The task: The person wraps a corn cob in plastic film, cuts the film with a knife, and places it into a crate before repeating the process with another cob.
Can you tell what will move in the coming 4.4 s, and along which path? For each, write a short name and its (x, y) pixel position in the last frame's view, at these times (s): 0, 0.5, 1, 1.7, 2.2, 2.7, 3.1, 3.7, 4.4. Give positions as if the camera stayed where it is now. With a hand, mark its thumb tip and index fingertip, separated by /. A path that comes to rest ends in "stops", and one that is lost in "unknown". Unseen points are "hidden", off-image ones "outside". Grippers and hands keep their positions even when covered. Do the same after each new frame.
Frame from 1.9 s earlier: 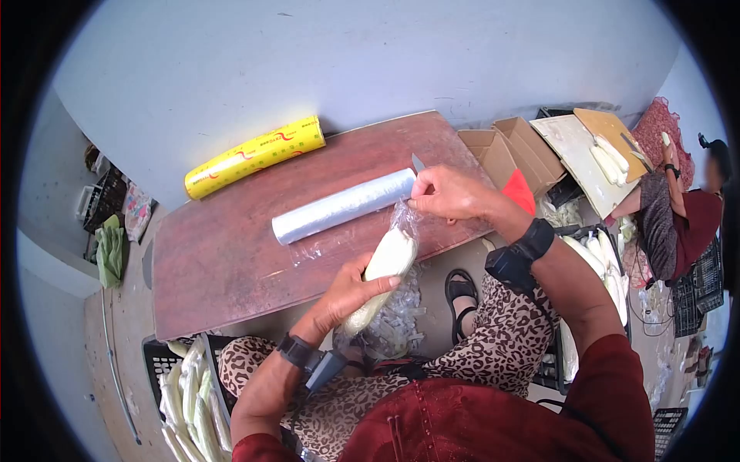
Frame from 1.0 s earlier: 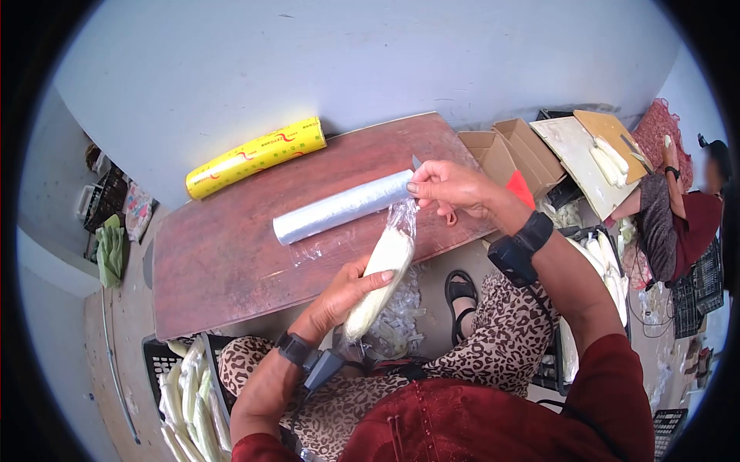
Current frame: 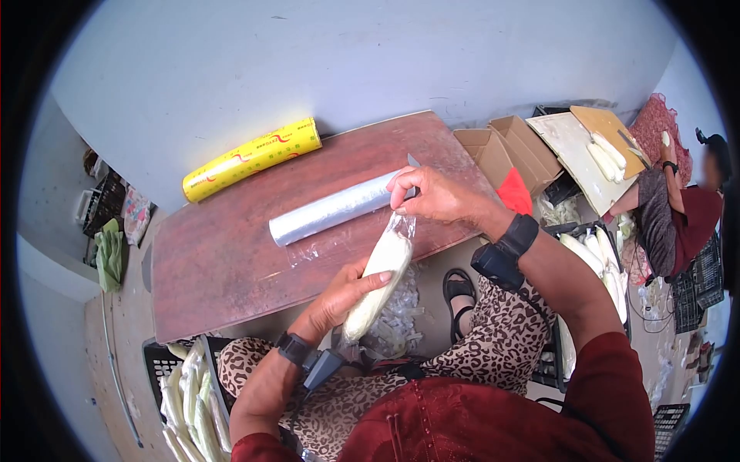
corn cob wrapped in plastic film: (378, 281) (369, 279) (375, 282) (360, 288) (368, 276) (377, 263) (370, 270) (399, 232) (384, 232)
left hand: (390, 275)/(394, 264) (373, 267)/(384, 260) (373, 268)/(392, 256) (358, 272)/(380, 265) (358, 260)/(389, 256) (367, 238)/(398, 232) (355, 246)/(398, 247) (403, 258)/(390, 206) (390, 233)/(394, 210)
right hand: (399, 213)/(394, 206) (422, 204)/(403, 171) (398, 205)/(399, 207) (405, 205)/(387, 167) (388, 201)/(384, 201) (445, 171)/(434, 155) (420, 213)/(409, 206) (429, 189)/(432, 191) (414, 182)/(408, 178)

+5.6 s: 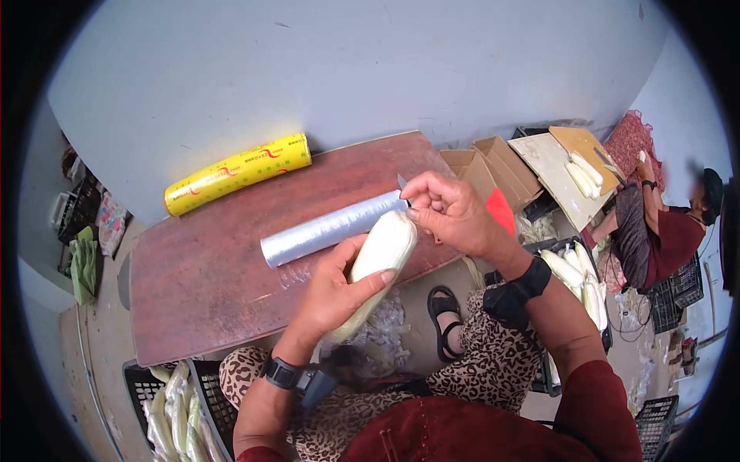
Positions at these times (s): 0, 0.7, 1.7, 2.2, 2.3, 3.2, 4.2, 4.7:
corn cob wrapped in plastic film: (377, 268) (382, 284) (390, 259) (409, 277) (409, 275) (311, 227) (317, 227) (310, 225)
left hand: (392, 274)/(382, 240) (391, 288)/(387, 255) (407, 262)/(390, 227) (427, 267)/(378, 191) (424, 264)/(383, 190) (284, 203)/(239, 197) (287, 200)/(253, 197) (275, 202)/(255, 202)
right hand: (410, 209)/(406, 203) (411, 228)/(408, 228) (413, 201)/(410, 200) (385, 249)/(387, 213) (386, 241)/(384, 204) (395, 259)/(398, 257) (391, 227)/(403, 226) (403, 213)/(411, 194)

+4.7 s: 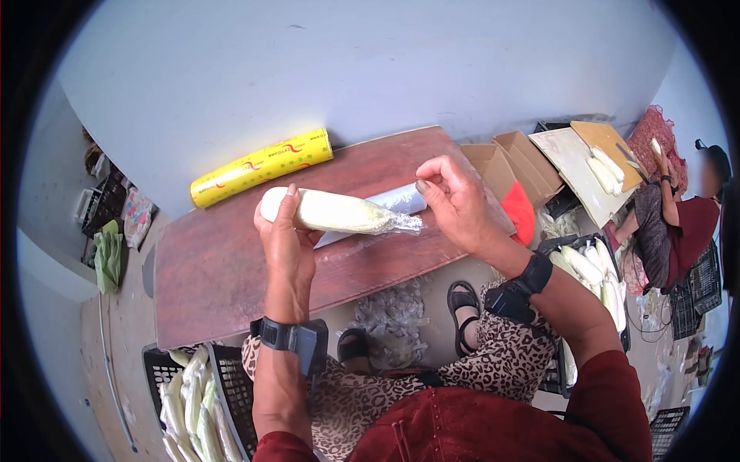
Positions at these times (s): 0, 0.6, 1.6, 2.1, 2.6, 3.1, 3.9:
corn cob wrapped in plastic film: (326, 211) (327, 211) (401, 219) (423, 271) (393, 266) (385, 269) (386, 277)
left hand: (292, 188)/(275, 191) (291, 189)/(276, 190) (311, 199)/(358, 220) (404, 250)/(425, 239) (407, 258)/(407, 244) (403, 264)/(403, 248) (393, 259)/(411, 259)
right hand: (412, 195)/(420, 178) (395, 221)/(400, 211) (455, 153)/(454, 157) (418, 191)/(419, 191) (424, 199)/(430, 199) (427, 199)/(432, 202) (426, 227)/(420, 217)

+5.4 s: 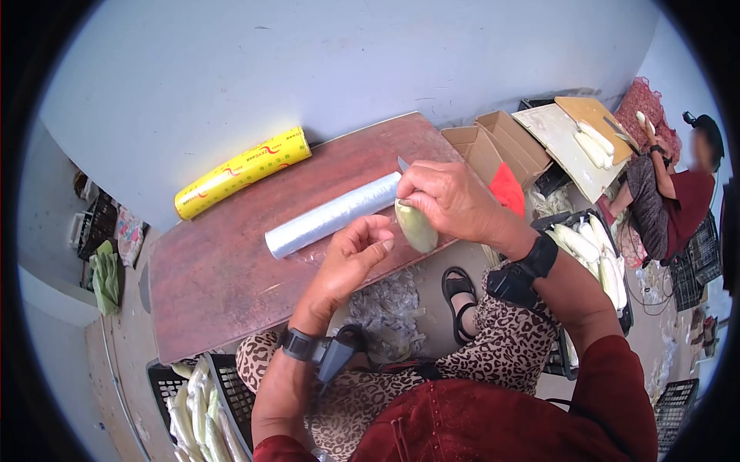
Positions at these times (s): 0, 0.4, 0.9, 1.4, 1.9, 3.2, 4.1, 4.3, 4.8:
corn cob wrapped in plastic film: (415, 226) (383, 265) (387, 273) (403, 263) (371, 274) (368, 281) (377, 274) (383, 270) (381, 269)
left hand: (389, 241)/(391, 224) (343, 204)/(360, 195) (371, 224)/(409, 224) (401, 259)/(405, 224) (406, 261)/(399, 234) (382, 231)/(390, 251) (394, 241)/(401, 241) (405, 252)/(401, 235) (395, 245)/(396, 228)
right hand: (409, 195)/(409, 191) (397, 227)/(399, 222) (396, 218)/(396, 214) (392, 217)/(394, 213) (397, 214)/(400, 208) (394, 227)/(384, 219) (389, 194)/(392, 208) (393, 183)/(394, 197) (391, 171)/(390, 188)

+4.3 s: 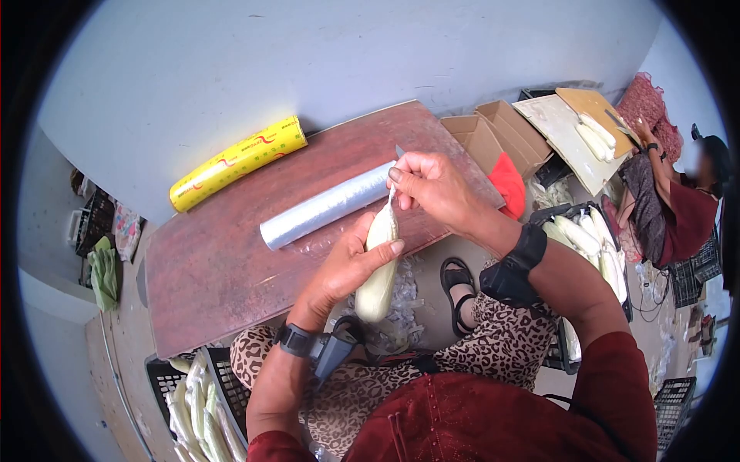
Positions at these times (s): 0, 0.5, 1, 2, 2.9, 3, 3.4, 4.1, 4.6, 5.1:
corn cob wrapped in plastic film: (378, 263) (376, 262) (388, 262) (403, 253) (384, 258) (389, 261) (378, 260) (414, 251) (393, 257) (384, 260)
left hand: (402, 245)/(398, 226) (391, 237)/(393, 220) (407, 259)/(398, 231) (410, 257)/(404, 223) (414, 244)/(403, 223) (420, 245)/(409, 228) (412, 244)/(397, 230) (416, 252)/(409, 226) (419, 253)/(401, 210) (417, 247)/(401, 212)
right hand: (389, 173)/(390, 187) (387, 160)/(386, 178) (385, 172)/(385, 183) (386, 171)/(384, 185) (391, 156)/(392, 171) (399, 143)/(400, 159) (396, 146)/(396, 160) (389, 157)/(389, 173) (394, 150)/(392, 167) (401, 142)/(399, 155)

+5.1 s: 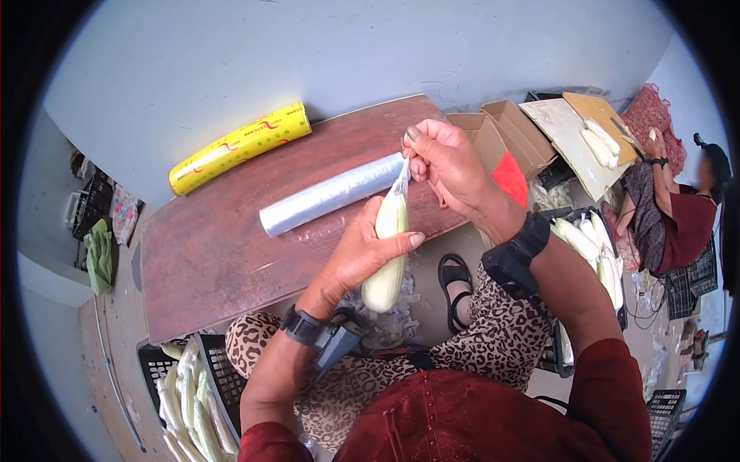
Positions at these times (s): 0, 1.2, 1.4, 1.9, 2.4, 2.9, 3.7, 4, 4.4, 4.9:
corn cob wrapped in plastic film: (386, 251) (402, 253) (402, 255) (400, 255) (385, 250) (384, 251) (382, 263) (385, 259) (388, 255) (397, 246)
left hand: (420, 240)/(405, 204) (420, 258)/(414, 228) (420, 259)/(410, 227) (416, 261)/(406, 230) (415, 244)/(399, 212) (401, 222)/(398, 216) (393, 229)/(403, 220) (390, 224)/(406, 217) (396, 235)/(403, 219) (397, 239)/(404, 214)
right hand: (409, 132)/(407, 146) (385, 165)/(385, 179) (382, 171)/(382, 183) (381, 175)/(381, 187) (395, 145)/(396, 162) (399, 142)/(396, 160) (383, 189)/(366, 196) (381, 182)/(371, 195) (377, 192)/(375, 197) (372, 190)/(385, 194)

